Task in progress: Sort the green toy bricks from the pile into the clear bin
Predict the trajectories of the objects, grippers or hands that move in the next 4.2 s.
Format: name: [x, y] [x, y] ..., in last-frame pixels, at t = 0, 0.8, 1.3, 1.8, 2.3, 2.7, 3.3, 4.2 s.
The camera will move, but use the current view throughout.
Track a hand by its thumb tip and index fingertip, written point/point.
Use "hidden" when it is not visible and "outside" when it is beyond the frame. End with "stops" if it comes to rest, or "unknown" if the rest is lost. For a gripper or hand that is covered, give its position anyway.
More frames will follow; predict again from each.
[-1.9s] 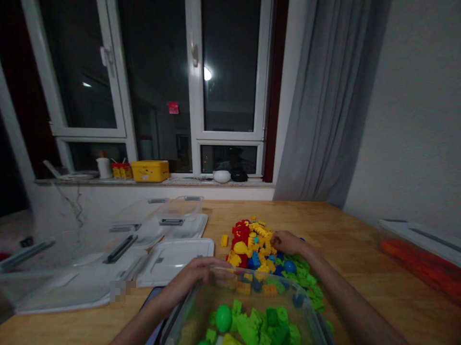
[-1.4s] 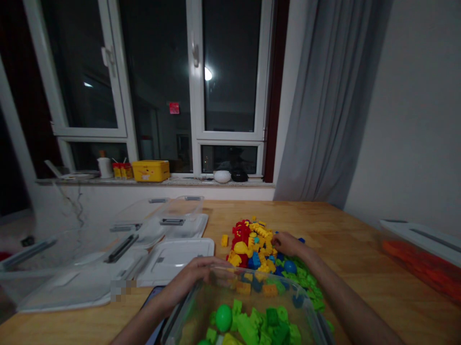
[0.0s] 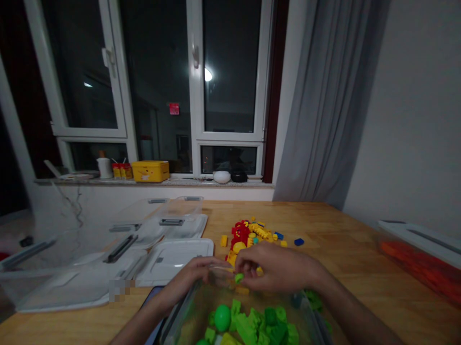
clear plastic bin: [245, 311] [245, 312] [245, 312] [245, 312] [245, 312] [245, 312] [231, 311] [245, 312]
light green brick: hidden hidden hidden hidden [290, 244] [268, 250] hidden hidden
right hand: [248, 283]/[239, 281] [250, 247]/[242, 246] [297, 251]/[296, 254] [294, 257]/[291, 257] [292, 249]/[293, 252] [275, 255]/[275, 256] [255, 341]/[249, 335] [272, 230]/[269, 232]

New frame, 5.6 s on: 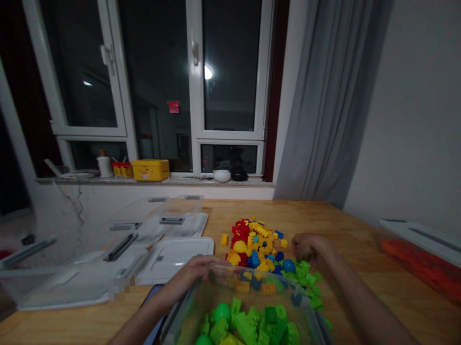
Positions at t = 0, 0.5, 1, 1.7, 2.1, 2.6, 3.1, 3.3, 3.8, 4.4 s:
right hand: [303, 264]/[299, 261] [303, 258]/[296, 255] [305, 252]/[298, 248] [307, 254]/[298, 251] [304, 251]/[295, 246] [304, 251]/[296, 247] [304, 251]/[295, 248] [303, 250]/[294, 247] [297, 242]/[290, 241] [266, 241]/[262, 238]

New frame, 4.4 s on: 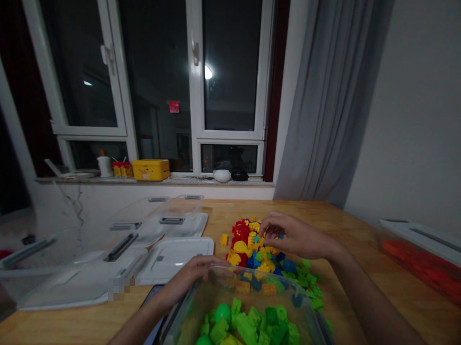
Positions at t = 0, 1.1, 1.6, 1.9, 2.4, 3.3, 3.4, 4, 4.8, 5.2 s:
green studded brick: [259, 257] [259, 257] [259, 257] [259, 257] [259, 257] [262, 259] [262, 259] [260, 264] [257, 267] [256, 267]
right hand: [267, 241]/[262, 238] [276, 257]/[268, 256] [271, 248]/[267, 249] [276, 255]/[271, 256] [269, 249]/[260, 249] [269, 255]/[260, 254] [269, 256]/[259, 254] [268, 258]/[265, 261] [263, 264]/[258, 267] [263, 264]/[257, 264]

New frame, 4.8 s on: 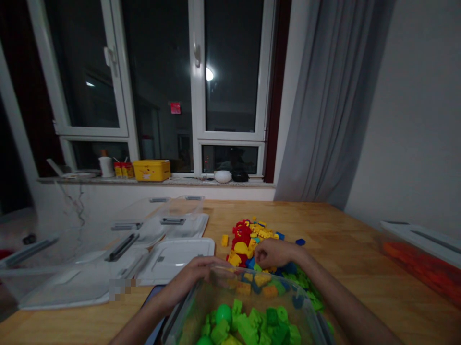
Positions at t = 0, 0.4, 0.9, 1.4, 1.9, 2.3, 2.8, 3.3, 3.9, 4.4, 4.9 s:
clear plastic bin: [247, 311] [247, 311] [247, 312] [246, 320] [247, 312] [247, 312] [247, 312] [248, 312] [231, 312] [213, 305] [248, 313]
green studded brick: [257, 268] [257, 268] [244, 284] hidden hidden hidden hidden hidden hidden hidden hidden
small green brick: hidden hidden hidden hidden hidden hidden hidden [274, 248] [254, 327] hidden hidden
right hand: [264, 265]/[258, 268] [264, 265]/[257, 265] [250, 281]/[240, 279] [235, 321]/[220, 315] [275, 249]/[271, 247] [286, 260]/[280, 257] [288, 268]/[279, 260] [280, 252]/[268, 247] [263, 342]/[239, 337] outside/[213, 344] [292, 243]/[289, 244]

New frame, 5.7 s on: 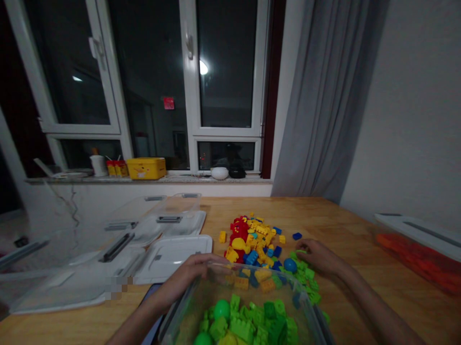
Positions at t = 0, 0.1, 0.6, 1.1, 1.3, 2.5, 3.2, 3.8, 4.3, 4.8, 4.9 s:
clear plastic bin: [245, 309] [245, 309] [244, 308] [245, 309] [245, 308] [246, 307] [253, 302] stops
lime green square brick: hidden hidden hidden hidden hidden hidden [298, 251] [298, 248] [295, 244] [282, 241] [279, 252]
left hand: [206, 277]/[227, 264] [206, 277]/[227, 264] [207, 276]/[226, 264] [207, 276]/[226, 264] [206, 276]/[227, 265] [207, 275]/[226, 265] [210, 274]/[228, 258] [212, 265]/[225, 258] stops
right hand: [299, 253]/[296, 252] [299, 251]/[294, 246] [299, 245]/[294, 243] [299, 246]/[295, 246] [296, 246]/[292, 242] [286, 237]/[284, 234] [296, 235]/[295, 236] [297, 249]/[294, 245] [296, 244]/[293, 241] [287, 241]/[284, 235] [283, 249]/[280, 243]

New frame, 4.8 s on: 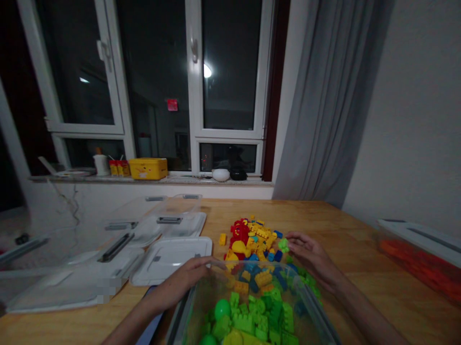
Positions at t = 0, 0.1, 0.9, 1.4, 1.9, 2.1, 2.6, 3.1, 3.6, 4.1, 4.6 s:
lime green square brick: [283, 245] [280, 256] hidden hidden hidden hidden hidden hidden hidden hidden hidden
right hand: [289, 245]/[286, 239] [285, 253]/[281, 247] [294, 243]/[293, 244] [299, 260]/[302, 264] [304, 266]/[303, 268] [304, 267]/[302, 267] [302, 256]/[297, 253] [302, 257]/[298, 253] [291, 250]/[287, 246] [283, 263]/[278, 257] [290, 250]/[288, 247]

